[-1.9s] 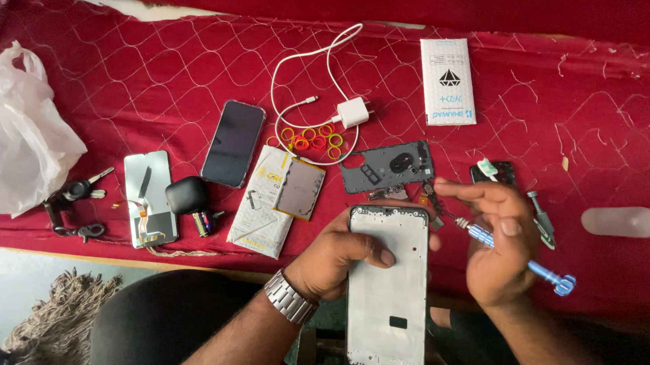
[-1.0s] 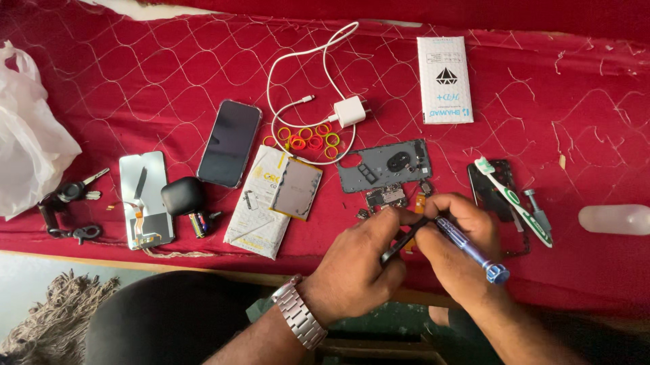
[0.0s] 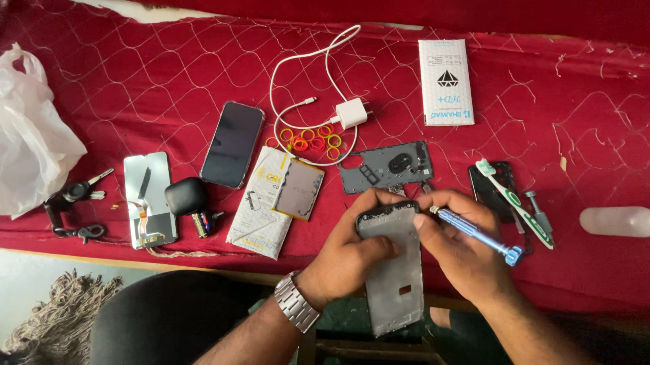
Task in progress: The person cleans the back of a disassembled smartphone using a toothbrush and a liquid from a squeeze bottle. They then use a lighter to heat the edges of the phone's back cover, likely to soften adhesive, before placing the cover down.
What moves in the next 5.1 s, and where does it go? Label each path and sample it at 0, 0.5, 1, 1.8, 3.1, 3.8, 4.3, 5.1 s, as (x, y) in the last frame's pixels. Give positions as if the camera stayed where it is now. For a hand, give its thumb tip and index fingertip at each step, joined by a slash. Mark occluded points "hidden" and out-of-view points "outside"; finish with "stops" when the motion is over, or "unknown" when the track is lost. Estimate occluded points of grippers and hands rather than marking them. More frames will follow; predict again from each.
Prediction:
silver phone midframe with black rim: (391, 269) (389, 266) (389, 266) (383, 255) (383, 241) (380, 243) (375, 240) (386, 267)
blue precision screwdriver: (473, 232) (460, 240) (463, 241) (448, 240) (477, 241) (428, 256) (429, 246) (440, 242)
left hand: (391, 249)/(403, 208) (385, 245)/(399, 200) (391, 250)/(406, 209) (379, 232)/(390, 191) (372, 216)/(370, 158) (378, 228)/(386, 177) (372, 220)/(375, 170) (387, 246)/(401, 200)
right hand: (417, 221)/(415, 213) (411, 221)/(421, 204) (419, 211)/(422, 208) (405, 226)/(410, 218) (425, 219)/(413, 218) (401, 247)/(418, 238) (397, 234)/(404, 215) (413, 218)/(418, 212)

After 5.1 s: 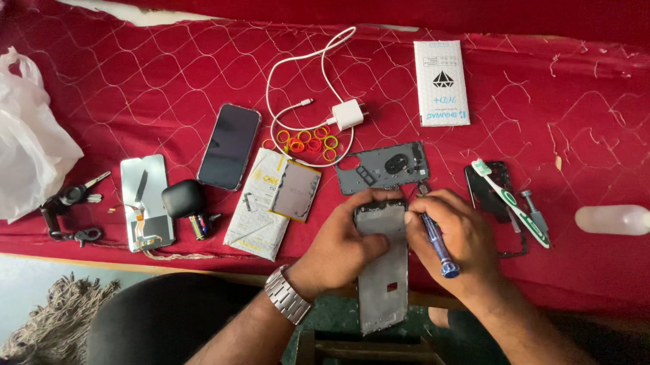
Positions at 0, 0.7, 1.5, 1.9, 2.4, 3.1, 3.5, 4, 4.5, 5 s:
silver phone midframe with black rim: (383, 267) (387, 261) (389, 256) (368, 220) (377, 232) (381, 235) (389, 237) (391, 235) (387, 226) (363, 225)
blue precision screwdriver: (437, 241) (444, 234) (422, 236) (454, 233) (441, 246) (437, 251) (485, 252) (505, 252) (498, 234) (525, 245)
left hand: (385, 245)/(398, 199) (390, 259)/(413, 211) (390, 252)/(410, 202) (361, 203)/(352, 155) (369, 212)/(363, 164) (374, 213)/(370, 168) (377, 216)/(374, 162) (376, 213)/(371, 154) (364, 197)/(353, 145) (332, 182)/(364, 166)
right hand: (410, 217)/(415, 211) (415, 227)/(417, 217) (408, 244)/(410, 202) (419, 220)/(412, 218) (401, 213)/(405, 214) (404, 213)/(410, 213) (443, 201)/(434, 204) (446, 211)/(430, 204) (441, 225)/(420, 196) (474, 208)/(446, 199)

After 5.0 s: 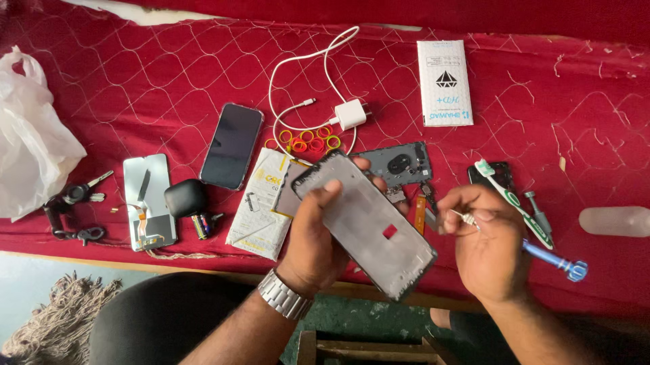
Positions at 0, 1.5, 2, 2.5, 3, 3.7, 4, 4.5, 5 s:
silver phone midframe with black rim: (365, 225) (360, 227) (380, 276) (374, 270) (371, 261) (357, 254) (370, 267) (378, 267) (378, 279)
blue precision screwdriver: (526, 246) (436, 261) (455, 227) (445, 248) (453, 234) (488, 238) (518, 258) (529, 270) (537, 274)
left hand: (333, 183)/(366, 166) (285, 170)/(364, 171) (361, 195)/(411, 201) (356, 194)/(413, 237) (341, 180)/(407, 216) (341, 170)/(404, 182) (351, 181)/(424, 217) (353, 187)/(420, 231) (360, 193)/(429, 236)
right hand: (475, 208)/(448, 200) (402, 243)/(422, 232) (420, 203)/(427, 191) (414, 209)/(424, 212) (414, 215)/(422, 220) (451, 195)/(437, 195) (455, 225)/(439, 209) (463, 233)/(448, 218) (471, 235)/(455, 221)

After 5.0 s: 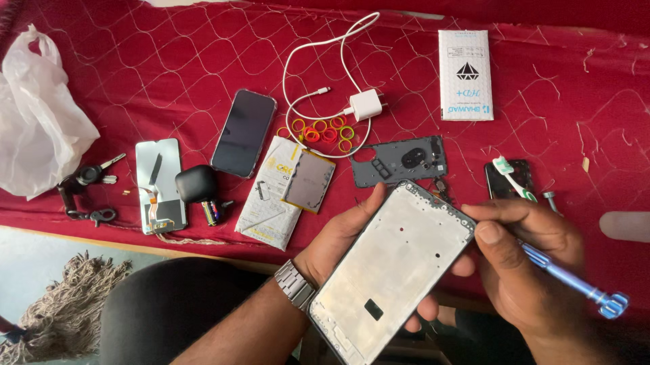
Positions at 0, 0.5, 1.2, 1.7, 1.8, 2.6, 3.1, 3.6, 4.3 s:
silver phone midframe with black rim: (390, 272) (435, 203) (403, 249) (398, 258) (402, 258) (394, 259) (390, 261) (403, 250) (448, 179)
blue precision screwdriver: (557, 272) (616, 222) (528, 226) (526, 231) (536, 237) (484, 229) (483, 228) (510, 217) (589, 187)
left hand: (373, 184)/(444, 230) (370, 177)/(397, 179) (406, 206)/(423, 197) (409, 207)/(429, 208) (410, 209)/(430, 207) (415, 220)/(424, 206) (413, 221)/(424, 209) (408, 200)/(416, 207) (374, 177)/(395, 167)
right hand: (488, 230)/(472, 215) (535, 199)/(521, 173) (475, 211)/(453, 197) (466, 223)/(449, 205) (483, 207)/(456, 196) (447, 220)/(458, 209) (449, 222)/(455, 212) (467, 198)/(450, 187) (536, 156)/(529, 153)

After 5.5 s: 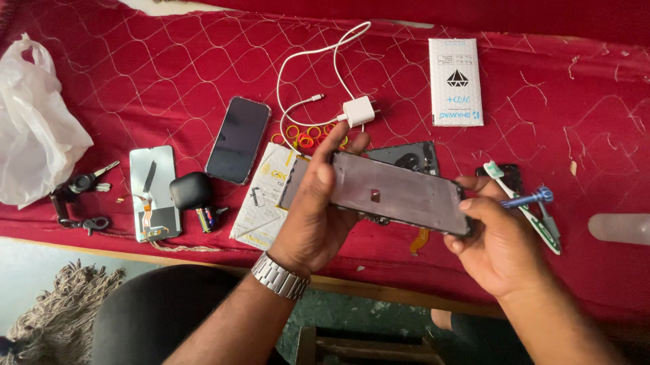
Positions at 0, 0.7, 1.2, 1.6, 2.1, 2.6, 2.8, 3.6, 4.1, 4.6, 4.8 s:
silver phone midframe with black rim: (398, 195) (385, 254) (395, 260) (395, 258) (394, 255) (390, 253) (388, 255) (392, 263) (374, 229) (349, 216) (348, 212)
blue precision screwdriver: (511, 203) (506, 252) (455, 256) (444, 253) (443, 256) (430, 260) (426, 257) (428, 257) (486, 191) (454, 209) (454, 209)
green and white toothbrush: (522, 206) (522, 206) (522, 206) (522, 206) (522, 206) (522, 206) (522, 206) (522, 206) (522, 206) (532, 212) (538, 209)
left hand: (314, 168)/(343, 128) (329, 177)/(413, 188) (333, 194)/(402, 188) (332, 195)/(399, 187) (333, 196)/(400, 185) (338, 201)/(396, 187) (338, 203)/(394, 192) (349, 196)/(396, 197) (363, 200)/(364, 163) (337, 184)/(325, 171) (329, 169)/(314, 178)
right hand: (468, 203)/(463, 184) (477, 225)/(493, 213) (423, 240)/(452, 230) (418, 239)/(442, 225) (418, 241)/(444, 230) (412, 241)/(435, 240) (407, 232)/(430, 237) (412, 233)/(433, 237) (471, 194)/(470, 195) (506, 188)/(532, 172) (515, 197)/(525, 185)

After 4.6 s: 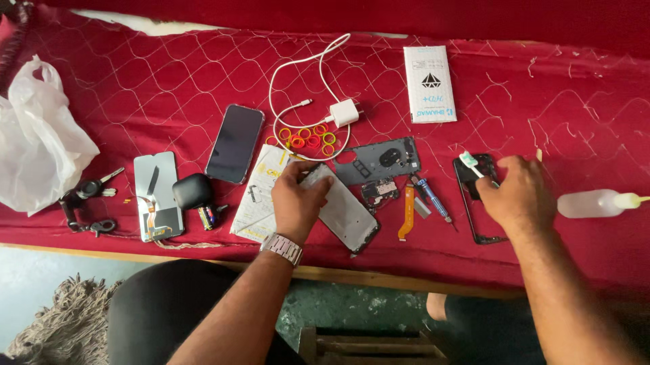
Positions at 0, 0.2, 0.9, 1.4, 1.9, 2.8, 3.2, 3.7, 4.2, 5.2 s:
silver phone midframe with black rim: (340, 209) (339, 205) (332, 194) stops
green and white toothbrush: (493, 185) (500, 185) (369, 188) (376, 185) (372, 170) (364, 191) (368, 193) (365, 195) (367, 196) (361, 191)
translucent squeeze bottle with yellow nozzle: (591, 204) (591, 204) (591, 204) (589, 185) (429, 186) (468, 162) (464, 162) (463, 162) (463, 164) (544, 153)
left hand: (328, 181)/(317, 170) (320, 167)/(307, 176) (376, 189)/(374, 184) (372, 190)/(379, 196) (389, 200)/(388, 177) (371, 203)/(377, 192) (380, 215)/(376, 189) (378, 217)/(377, 192) (378, 219)/(377, 192) (366, 207)/(366, 192)
right hand: (483, 179)/(505, 163) (493, 187)/(501, 177) (537, 163)/(561, 189) (573, 180)/(606, 193) (426, 209)/(419, 179) (453, 179)/(461, 144) (456, 178)/(453, 147) (457, 177)/(450, 148) (457, 179)/(450, 151) (531, 155)/(560, 141)

